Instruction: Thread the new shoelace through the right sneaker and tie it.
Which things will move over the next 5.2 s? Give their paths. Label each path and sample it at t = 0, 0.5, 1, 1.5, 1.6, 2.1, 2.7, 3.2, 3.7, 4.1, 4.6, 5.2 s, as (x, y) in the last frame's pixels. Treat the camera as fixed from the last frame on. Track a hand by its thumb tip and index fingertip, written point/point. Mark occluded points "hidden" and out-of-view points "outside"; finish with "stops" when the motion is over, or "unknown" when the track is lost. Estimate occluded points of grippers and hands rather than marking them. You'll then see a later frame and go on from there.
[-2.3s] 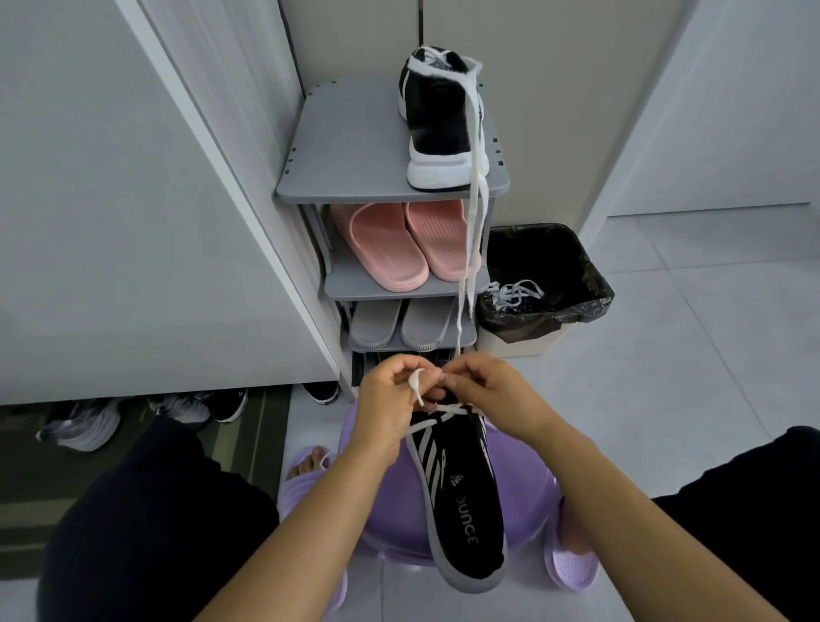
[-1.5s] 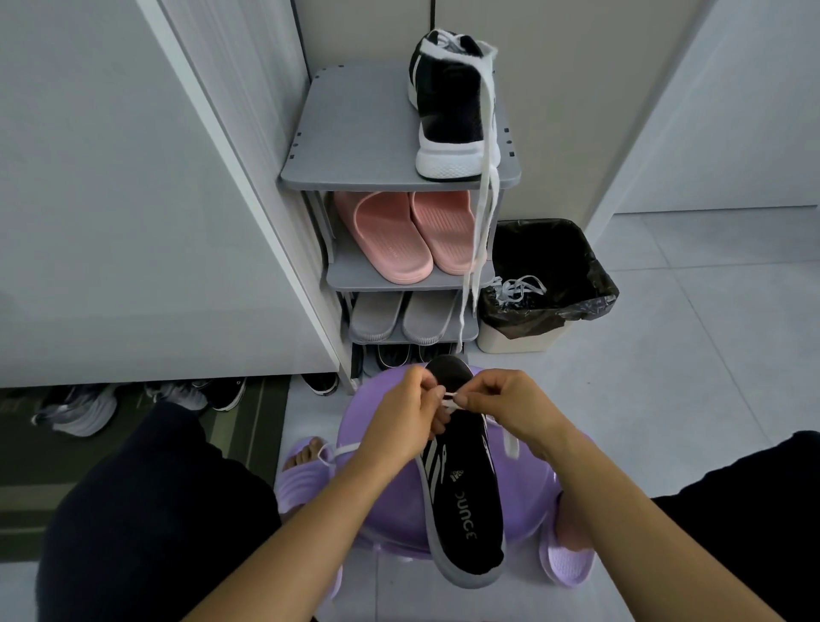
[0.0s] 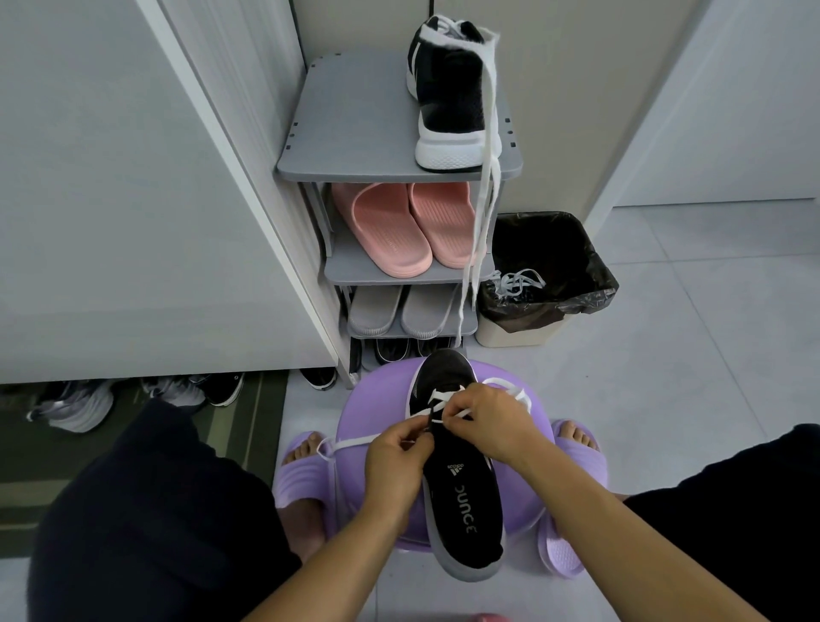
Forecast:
white shoelace: (438, 404) (438, 403) (439, 406) (448, 406) (446, 407) (452, 402) (450, 404) (455, 401) (453, 404) (445, 403) (441, 400) (447, 400)
left hand: (426, 435)/(436, 416) (439, 434)/(437, 417) (422, 418)/(423, 417) (411, 418)/(416, 420) (363, 406)/(369, 402) (435, 435)/(432, 429) (416, 431)/(416, 415) (436, 412)/(427, 430) (415, 424)/(412, 422) (349, 463)/(352, 461) (440, 414)/(426, 420) (380, 440)/(377, 431)
right hand: (445, 408)/(443, 411) (444, 412)/(439, 412) (452, 406)/(450, 409) (460, 425)/(466, 382) (478, 420)/(487, 375) (476, 423)/(478, 389) (498, 398)/(506, 371) (486, 394)/(481, 380) (488, 412)/(487, 405) (498, 373)/(495, 366) (454, 417)/(459, 378) (494, 412)/(500, 380)

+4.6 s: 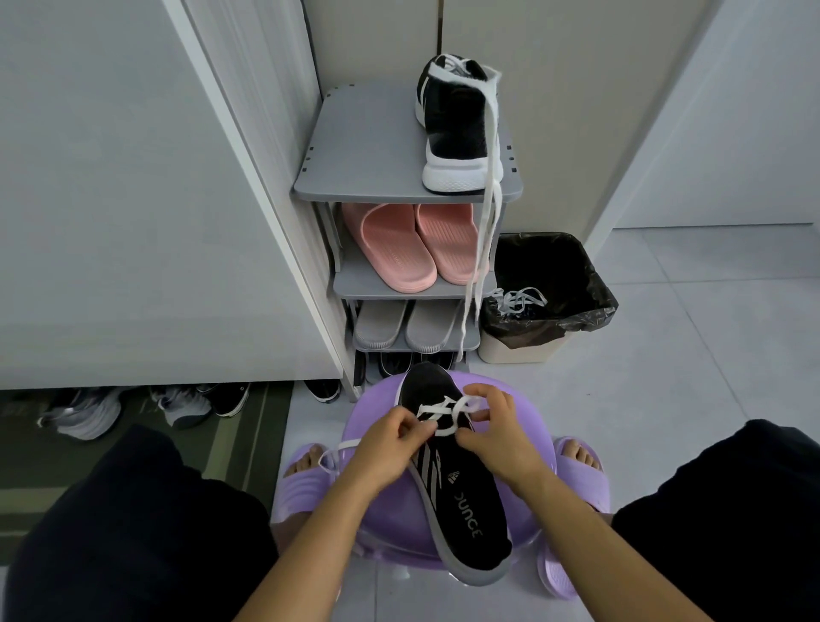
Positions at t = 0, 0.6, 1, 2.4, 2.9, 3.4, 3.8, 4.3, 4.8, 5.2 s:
black sneaker with white stripes: (454, 475) (463, 468) (465, 468) (444, 462) stops
white shoelace: (443, 412) (450, 412) (456, 408) (462, 368) (415, 384) (428, 396) (423, 398) (438, 376) (424, 389) (431, 399)
left hand: (442, 426)/(429, 432) (383, 451)/(380, 442) (429, 410)/(429, 422) (467, 377)/(462, 357) (346, 358)/(356, 368) (450, 349)/(455, 372) (331, 372)/(328, 381) (439, 366)/(445, 361) (438, 394)/(435, 370) (431, 402)/(429, 400)
right hand: (456, 429)/(461, 390) (495, 425)/(501, 394) (488, 425)/(484, 398) (519, 313)/(527, 299) (554, 310)/(554, 304) (478, 304)/(474, 340) (516, 362)/(522, 346) (445, 349)/(437, 337) (436, 374)/(438, 373) (441, 412)/(456, 401)

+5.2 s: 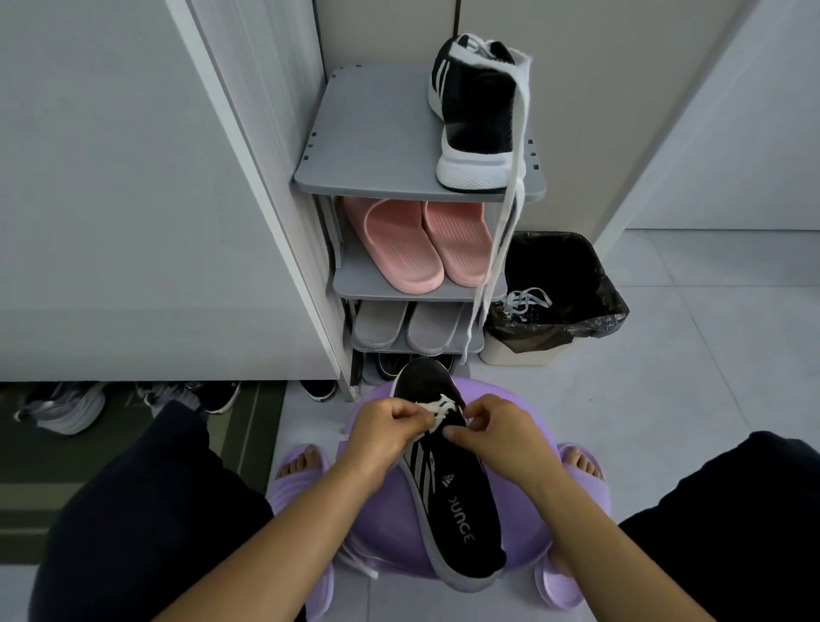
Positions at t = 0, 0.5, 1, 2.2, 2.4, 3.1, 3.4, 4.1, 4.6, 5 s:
white shoelace: (436, 410) (446, 412) (449, 412) (446, 423) (449, 422) (446, 422) (448, 422) (442, 422) (446, 423) (452, 420)
left hand: (435, 414)/(434, 411) (457, 426)/(458, 427) (458, 424)/(464, 426) (463, 470)/(420, 402) (458, 470)/(423, 420) (463, 454)/(425, 448) (429, 435)/(429, 443) (424, 442)/(424, 450) (425, 433)/(425, 412) (431, 414)/(440, 402)
right hand: (446, 425)/(462, 412) (471, 433)/(464, 426) (470, 425)/(464, 428) (476, 415)/(484, 438) (526, 407)/(530, 422) (555, 406)/(561, 422) (476, 416)/(480, 424) (510, 414)/(513, 420) (515, 408)/(510, 410) (492, 419)/(487, 426)

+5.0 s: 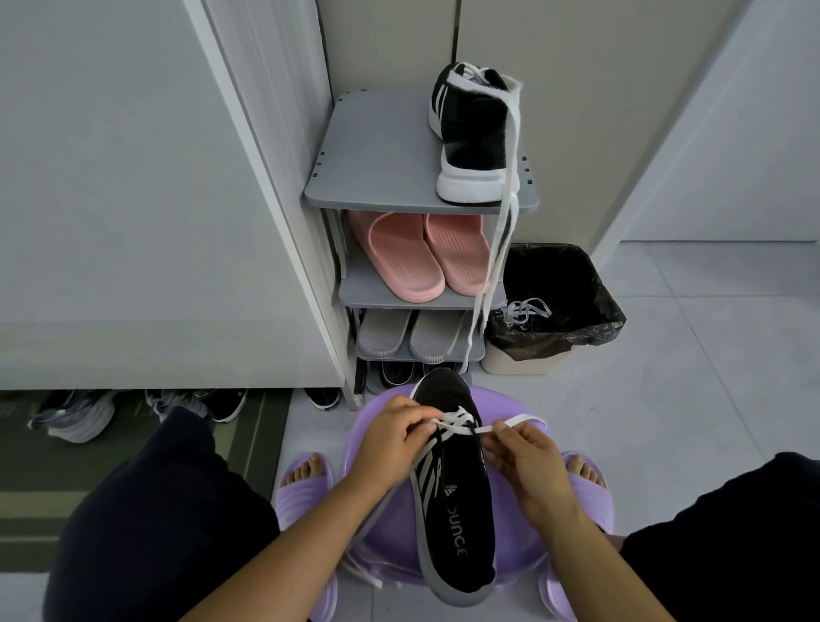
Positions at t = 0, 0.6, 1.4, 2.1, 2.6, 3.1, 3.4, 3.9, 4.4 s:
left hand: (434, 417)/(442, 405) (443, 439)/(430, 451) (425, 400)/(428, 413) (377, 306)/(387, 310) (424, 327)/(435, 329) (392, 340)/(408, 344) (416, 347)/(429, 352) (450, 394)/(438, 388) (470, 472)/(435, 461)
right hand: (492, 422)/(488, 427) (510, 422)/(503, 426) (514, 382)/(503, 387) (538, 433)/(535, 429) (526, 388)/(510, 392) (527, 421)/(526, 378) (463, 376)/(457, 396) (470, 405)/(464, 385) (461, 435)/(460, 437)

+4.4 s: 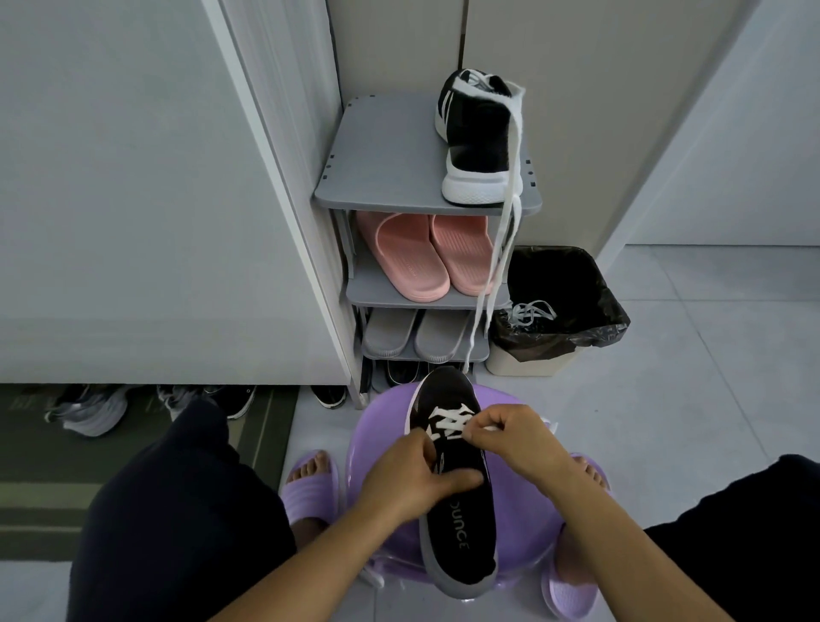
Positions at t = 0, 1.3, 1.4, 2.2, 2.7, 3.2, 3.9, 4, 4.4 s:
white shoelace: (450, 421) (446, 420) (443, 420) (455, 429) (473, 421) (462, 425) (461, 425) (457, 428) (464, 426)
left hand: (471, 467)/(437, 456) (428, 449)/(436, 449) (425, 452)/(429, 451) (242, 372)/(251, 359) (452, 438)/(451, 432) (375, 453)/(376, 433) (371, 456)/(369, 463) (346, 465)/(344, 473) (441, 436)/(444, 458)
right hand: (463, 431)/(462, 433) (439, 438)/(438, 441) (434, 439)/(434, 438) (490, 456)/(516, 410) (477, 470)/(503, 428) (474, 457)/(515, 413) (484, 455)/(519, 407) (486, 456)/(500, 410) (487, 464)/(490, 415)

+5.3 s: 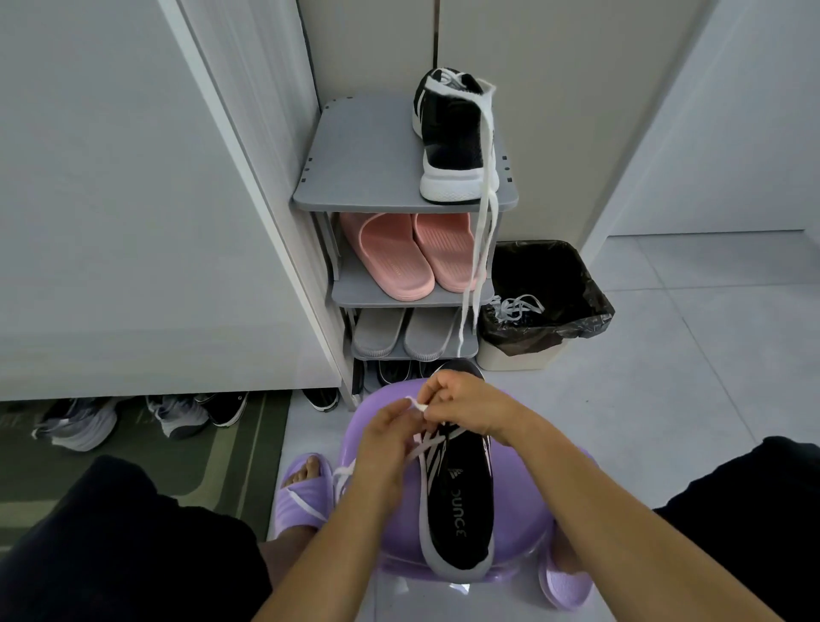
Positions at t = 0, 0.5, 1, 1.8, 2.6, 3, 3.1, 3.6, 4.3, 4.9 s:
black sneaker with white stripes: (456, 472) (456, 472) (456, 472) (456, 472) (456, 472) (437, 448) stops
white shoelace: (428, 430) (437, 401) (428, 402) (420, 405) (429, 401) (420, 402) (425, 404) (433, 399) (442, 395) (443, 396)
left hand: (425, 415)/(417, 405) (383, 349)/(356, 324) (381, 402)/(377, 381) (324, 381)/(324, 383) (437, 360)/(449, 381) (412, 355)/(410, 349) (424, 380)/(426, 377) (447, 417)/(445, 419) (456, 414)/(458, 417) (456, 411)/(459, 412)
right hand: (423, 417)/(418, 408) (480, 320)/(480, 293) (515, 345)/(514, 333) (500, 344)/(500, 333) (426, 384)/(428, 318) (440, 412)/(460, 380) (448, 422)/(465, 416) (466, 424)/(455, 427) (470, 426)/(461, 423) (468, 420)/(465, 427)

